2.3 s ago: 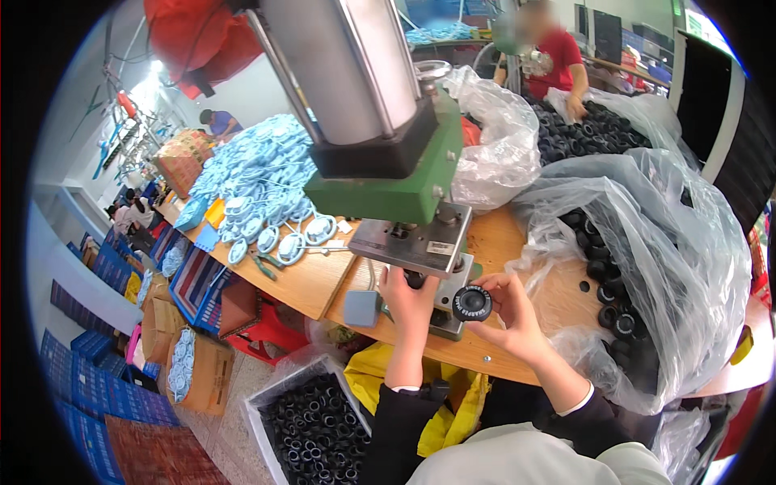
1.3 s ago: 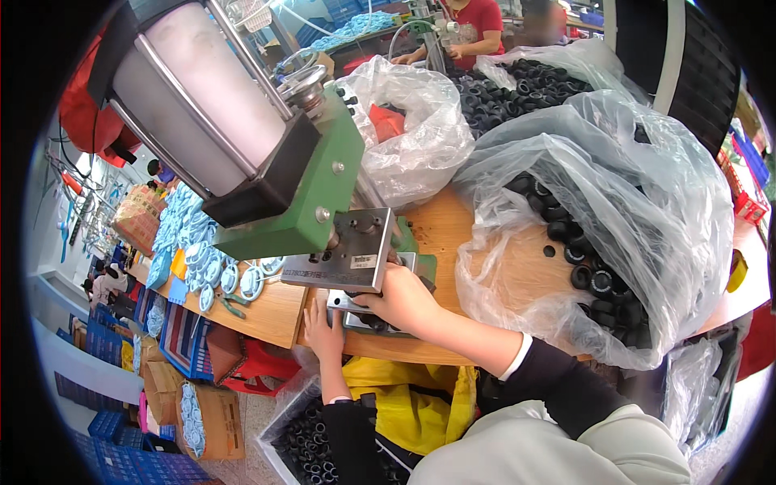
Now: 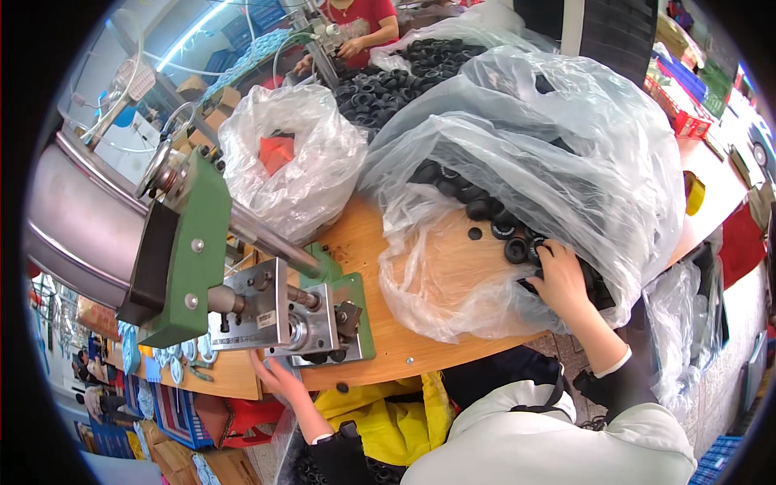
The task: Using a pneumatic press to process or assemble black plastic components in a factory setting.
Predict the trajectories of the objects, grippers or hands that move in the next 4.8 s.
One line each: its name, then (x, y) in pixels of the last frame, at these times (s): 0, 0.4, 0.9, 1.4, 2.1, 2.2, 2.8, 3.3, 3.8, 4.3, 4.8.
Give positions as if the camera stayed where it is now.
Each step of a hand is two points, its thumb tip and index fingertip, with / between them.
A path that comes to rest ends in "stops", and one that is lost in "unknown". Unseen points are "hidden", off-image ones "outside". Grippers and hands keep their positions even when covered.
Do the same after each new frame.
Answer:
black plastic cap: (538, 250) (527, 257) (352, 332) (296, 336) hidden hidden hidden (292, 358) hidden hidden hidden
black plastic cap: hidden hidden hidden hidden (509, 228) (508, 228) (475, 255) (343, 341) (297, 342) (294, 338) (291, 334)
left hand: (268, 356)/(252, 348) (280, 318)/(266, 311) (303, 335)/(277, 338) (313, 457)/(298, 479) (284, 361)/(276, 352) (284, 361)/(276, 351) (280, 345)/(250, 337) (302, 350)/(273, 353) (301, 449)/(285, 462) (289, 355)/(284, 345) (289, 357)/(274, 344)
right hand: (537, 280)/(540, 252) (530, 267)/(532, 243) (365, 349)/(362, 310) (296, 342)/(294, 318) (510, 255)/(515, 231) (509, 254)/(514, 230) (478, 278)/(476, 232) (359, 361)/(339, 321) (294, 346)/(291, 324) (471, 243)/(471, 213) (477, 236)/(487, 221)

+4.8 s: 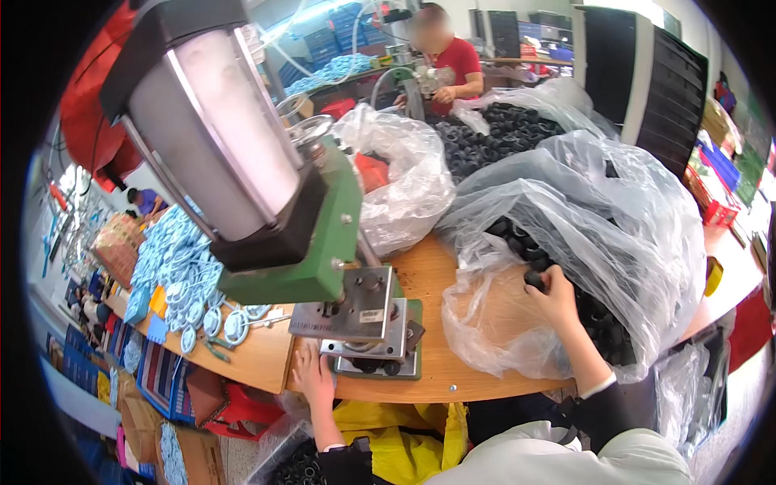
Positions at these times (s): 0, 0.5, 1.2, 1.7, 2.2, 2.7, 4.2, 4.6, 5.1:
black plastic cap: (535, 280) (480, 325) (364, 337) (364, 336) (363, 334) (363, 333) hidden hidden hidden
black plastic cap: hidden hidden hidden (557, 282) (551, 290) (474, 318) hidden hidden hidden
left hand: (328, 358)/(315, 342) (377, 309)/(351, 299) (308, 441)/(282, 446) (325, 358)/(321, 350) (329, 360)/(316, 346) (375, 320)/(349, 311) (321, 370)/(308, 351) (313, 371)/(302, 350) (313, 370)/(300, 351)
right hand: (536, 287)/(547, 276) (482, 346)/(479, 310) (362, 346)/(366, 325) (535, 316)/(546, 286) (549, 303)/(553, 289) (475, 334)/(470, 302) (640, 360)/(671, 328) (586, 331)/(602, 300) (570, 383)/(595, 344)

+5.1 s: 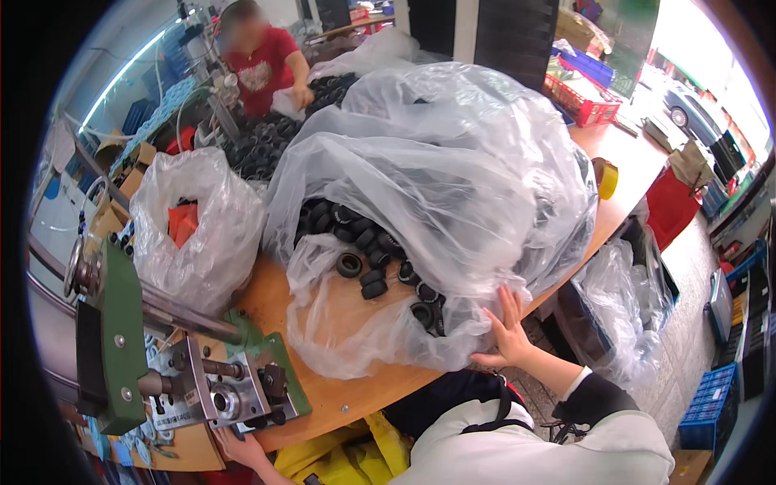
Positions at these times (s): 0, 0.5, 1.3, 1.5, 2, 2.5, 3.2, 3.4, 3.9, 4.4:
large clear plastic bag of black caps: (436, 212) (438, 204) (434, 208) (428, 207) (427, 201) (429, 213) (437, 220) (434, 215) (430, 218) (425, 195)
right hand: (472, 352)/(480, 306) (424, 326)/(431, 277) (498, 259)/(517, 260) (520, 245)/(512, 240) (530, 207)/(517, 203) (507, 243)/(498, 239) (501, 297)/(493, 295) (439, 299)/(434, 296) (557, 257)/(557, 243) (482, 129)/(477, 116)

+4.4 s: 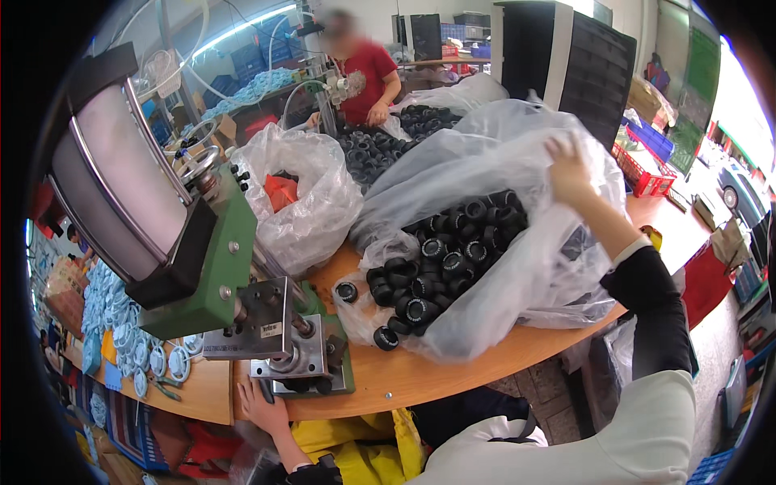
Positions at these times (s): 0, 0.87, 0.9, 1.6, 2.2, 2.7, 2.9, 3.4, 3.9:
large clear plastic bag of black caps: (491, 230) (488, 235) (490, 235) (488, 235) (492, 233) (492, 235) (489, 242) (481, 251) (495, 264)
right hand: (555, 180)/(552, 168) (401, 145)/(401, 144) (395, 131)/(397, 134) (398, 194)/(382, 166) (405, 191)/(394, 160) (424, 146)/(420, 143) (408, 155)/(407, 151) (449, 203)/(427, 165) (543, 371)/(547, 350)

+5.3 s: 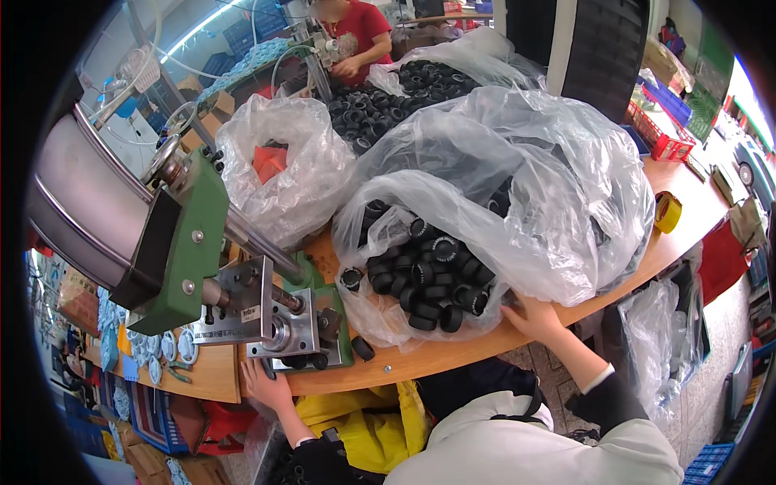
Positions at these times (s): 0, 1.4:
left hand: (273, 371)/(255, 357) (272, 399)/(251, 393)
right hand: (511, 311)/(510, 295) (477, 312)/(482, 295)

